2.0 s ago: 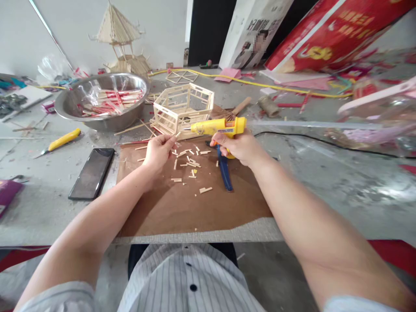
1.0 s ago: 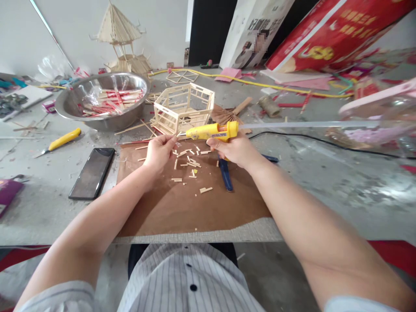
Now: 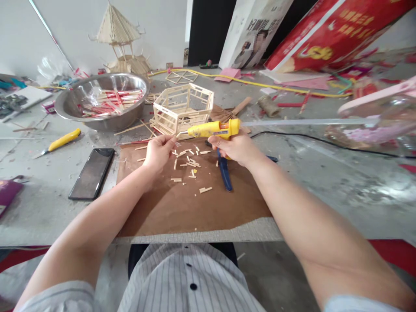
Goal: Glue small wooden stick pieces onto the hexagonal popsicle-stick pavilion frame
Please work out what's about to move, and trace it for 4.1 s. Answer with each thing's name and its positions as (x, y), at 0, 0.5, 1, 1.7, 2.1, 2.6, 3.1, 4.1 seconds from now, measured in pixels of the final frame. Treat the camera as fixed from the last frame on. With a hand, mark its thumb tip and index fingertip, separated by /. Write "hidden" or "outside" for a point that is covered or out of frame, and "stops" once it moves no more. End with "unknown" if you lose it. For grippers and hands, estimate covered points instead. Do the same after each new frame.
yellow hot glue gun: (220, 129) (263, 111) (250, 123) (250, 128) stops
small wooden stick piece: (177, 135) (179, 136) (180, 137) (183, 141) (185, 141) (186, 141) (188, 139) (190, 140)
left hand: (177, 138)/(177, 144) (178, 138)/(178, 146) (180, 140)/(179, 147) (182, 142)/(181, 149) (183, 144)/(182, 150) (185, 144)/(184, 148) (189, 142)/(187, 145) (191, 143)/(190, 146)
right hand: (207, 139)/(213, 144) (255, 110)/(257, 117) (243, 129)/(250, 134) (199, 151)/(200, 152) (198, 153)/(200, 157) (201, 157)/(203, 159) (192, 144)/(195, 146) (192, 144)/(192, 146)

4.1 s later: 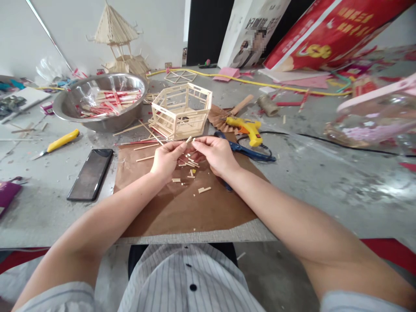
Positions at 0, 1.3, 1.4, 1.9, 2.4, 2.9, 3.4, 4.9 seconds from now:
small wooden stick piece: (188, 140) (190, 142) (190, 142) (192, 143) (192, 144) (192, 143) (195, 145) (188, 150)
left hand: (189, 143)/(188, 146) (191, 144)/(190, 148) (191, 144)/(189, 148) (192, 147)/(191, 150) (191, 147)/(191, 151) (187, 147)/(192, 151) (174, 140)/(175, 142) (186, 150)/(186, 149)
right hand: (190, 144)/(190, 146) (190, 144)/(190, 146) (190, 146)/(190, 146) (193, 145)/(192, 144) (192, 144)/(192, 145) (194, 145)/(192, 144) (198, 141)/(201, 142) (187, 154)/(190, 133)

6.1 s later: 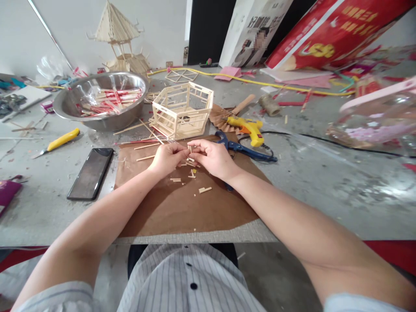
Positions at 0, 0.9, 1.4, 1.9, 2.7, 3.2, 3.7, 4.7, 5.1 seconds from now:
yellow hot glue gun: (250, 127) (250, 127) (250, 127) (250, 127) (250, 127) (248, 127) (232, 134) (198, 147) (195, 147)
small wooden stick piece: (189, 149) (189, 148) (190, 149) (188, 152) (189, 148) (186, 146) (180, 145) (175, 146) (175, 146)
left hand: (190, 152)/(188, 156) (187, 148)/(188, 154) (193, 151)/(191, 157) (192, 152)/(192, 158) (188, 150)/(186, 157) (184, 149)/(183, 156) (187, 153)/(185, 159) (190, 159)/(186, 165) (190, 159)/(185, 165)
right hand: (189, 156)/(185, 146) (189, 155)/(188, 145) (187, 158)/(187, 147) (189, 152)/(186, 151) (190, 147)/(193, 152) (250, 120)/(253, 120) unknown

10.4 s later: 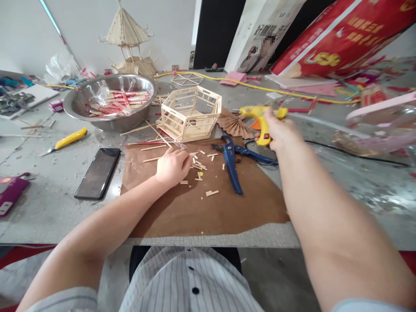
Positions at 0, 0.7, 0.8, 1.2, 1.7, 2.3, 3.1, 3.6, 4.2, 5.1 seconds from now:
yellow hot glue gun: (262, 117) (258, 132) stops
hexagonal wooden stick frame: (190, 114) (192, 113) (191, 114) (200, 117) stops
left hand: (191, 157)/(186, 166) (179, 147)/(176, 153) (178, 146)/(176, 152) (175, 141)/(173, 146) (172, 140)/(170, 144) stops
right hand: (262, 108)/(257, 120) (205, 119)/(202, 116) (203, 118)/(203, 119) (197, 118)/(200, 123) (195, 123)/(197, 127) (196, 123)/(197, 127) stops

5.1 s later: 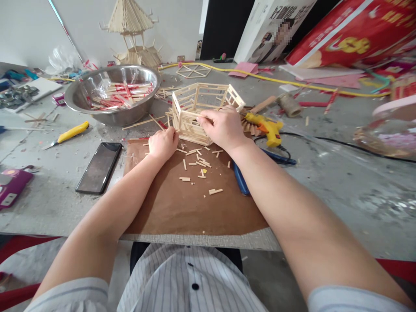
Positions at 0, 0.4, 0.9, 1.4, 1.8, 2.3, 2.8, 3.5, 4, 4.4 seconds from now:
yellow hot glue gun: (268, 127) (268, 127) (268, 127) (268, 127) (268, 127) (268, 127) (268, 127) (268, 127) (284, 111) (372, 62)
right hand: (199, 117)/(199, 123) (199, 118)/(199, 124) (199, 118)/(200, 125) (200, 118)/(200, 125) (199, 118)/(199, 125) (200, 118)/(199, 124) (199, 116)/(198, 117) (272, 120)/(283, 122) (273, 118)/(280, 119) (297, 97)/(304, 91)

